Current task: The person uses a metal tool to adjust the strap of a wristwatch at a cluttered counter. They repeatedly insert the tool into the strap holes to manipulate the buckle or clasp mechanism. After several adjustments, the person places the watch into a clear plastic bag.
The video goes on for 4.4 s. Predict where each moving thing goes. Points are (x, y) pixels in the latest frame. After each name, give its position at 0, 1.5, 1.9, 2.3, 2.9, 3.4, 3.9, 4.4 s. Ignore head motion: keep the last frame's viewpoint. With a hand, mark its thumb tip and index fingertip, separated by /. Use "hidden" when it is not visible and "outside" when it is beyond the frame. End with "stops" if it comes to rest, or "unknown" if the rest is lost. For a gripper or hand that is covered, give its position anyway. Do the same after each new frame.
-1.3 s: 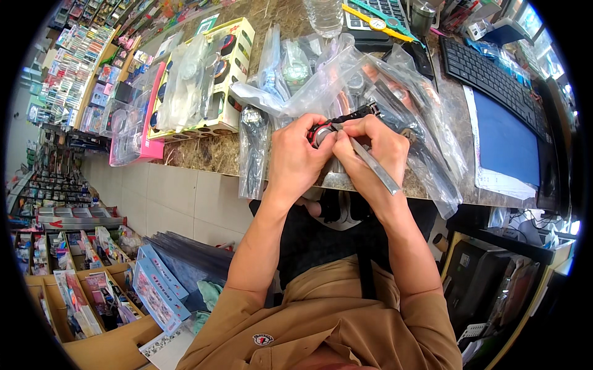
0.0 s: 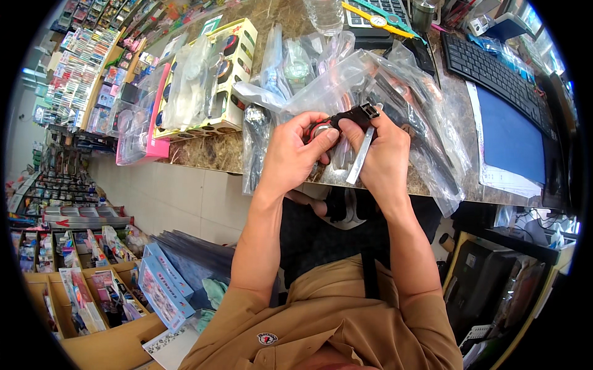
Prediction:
black and red wristwatch: (332, 124) (333, 124) (340, 125) (342, 125) (343, 124) stops
metal tweezers: (363, 150) (426, 176) (418, 152) (382, 153) (378, 167) (379, 163) (380, 159) (386, 155)
right hand: (342, 122)/(353, 122) (417, 163)/(402, 110) (413, 147)/(383, 139) (357, 130)/(356, 122) (358, 140)/(349, 128) (359, 140)/(349, 131) (358, 139)/(352, 131) (359, 131)/(356, 126)

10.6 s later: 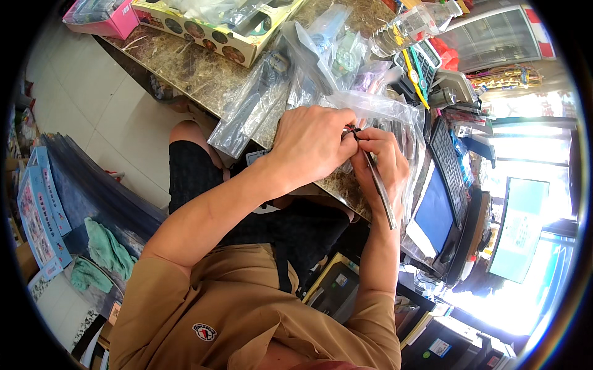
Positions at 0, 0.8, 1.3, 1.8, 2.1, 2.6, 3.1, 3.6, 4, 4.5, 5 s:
black and red wristwatch: (350, 132) (351, 132) (351, 133) (354, 134) (355, 134) (353, 133) (345, 125) (340, 126) stops
metal tweezers: (378, 179) (379, 180) (379, 181) (383, 179) (388, 174) (393, 136) (415, 107) (385, 85) (377, 87) (371, 86) (368, 85)
right hand: (355, 144)/(365, 143) (356, 145)/(365, 144) (357, 147)/(366, 147) (360, 149)/(367, 148) (363, 151)/(369, 145) (369, 138)/(372, 128) (372, 120)/(375, 110) (363, 119)/(361, 113) (356, 123)/(352, 117) (356, 121)/(354, 119) (354, 121)/(350, 116)

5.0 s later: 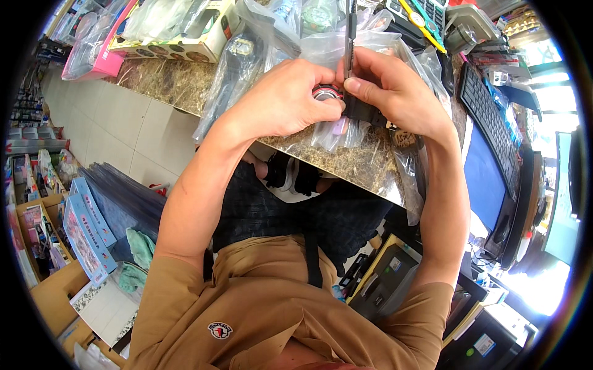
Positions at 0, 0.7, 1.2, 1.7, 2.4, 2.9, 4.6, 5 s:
black and red wristwatch: (333, 95) (333, 96) (332, 96) (333, 98) (335, 100) (332, 99) (311, 91) (316, 91)
metal tweezers: (350, 39) (350, 38) (353, 37) (365, 38) (411, 182) (468, 221) (468, 132) (500, 204)
left hand: (336, 108)/(335, 95) (337, 108)/(336, 96) (335, 107)/(335, 97) (337, 109)/(334, 99) (336, 104)/(335, 94) (333, 102)/(331, 95) (307, 93)/(307, 89) (315, 93)/(311, 86)
right hand: (346, 84)/(343, 79) (346, 86)/(343, 81) (348, 89)/(345, 84) (350, 87)/(346, 81) (375, 121)/(387, 116) (462, 158)/(479, 157) (460, 107)/(468, 100) (495, 160)/(503, 155)

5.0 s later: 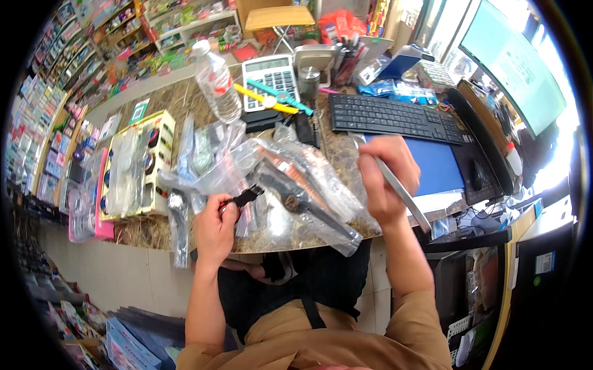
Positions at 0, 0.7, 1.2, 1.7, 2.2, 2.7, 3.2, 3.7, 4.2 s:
metal tweezers: (394, 183) (270, 237) (265, 233) (255, 237) (257, 234) (261, 230) (261, 232) (265, 228) (270, 222)
right hand: (360, 158)/(361, 151) (243, 215)/(250, 210) (239, 211)/(245, 204) (236, 211)/(241, 207) (235, 209)/(241, 205) (238, 209)/(244, 205) (238, 208)/(244, 205) (241, 206)/(247, 204) (243, 204)/(249, 201)

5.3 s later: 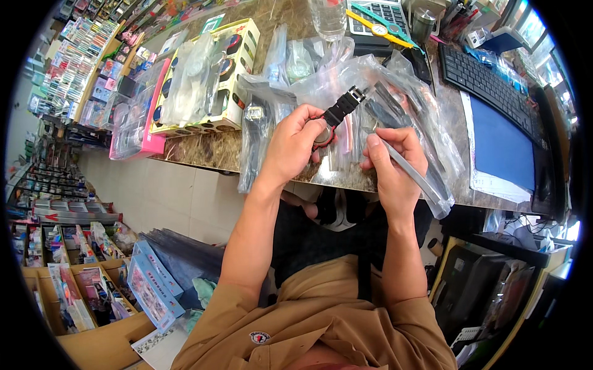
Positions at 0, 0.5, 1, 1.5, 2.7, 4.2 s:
black and red wristwatch: (325, 128) (322, 127) (324, 134) (327, 133) (328, 132) (339, 138)
metal tweezers: (406, 167) (387, 165) (418, 180) (364, 165) (353, 170) (387, 180)
left hand: (322, 121)/(329, 121) (321, 121)/(327, 124) (327, 136)/(324, 132) (332, 138)/(327, 132) (334, 135)/(326, 129) (341, 148)/(337, 129)
right hand: (371, 137)/(377, 135) (355, 143)/(359, 136) (390, 142)/(383, 137) (340, 134)/(355, 141) (339, 131)/(349, 134) (357, 140)/(366, 138)

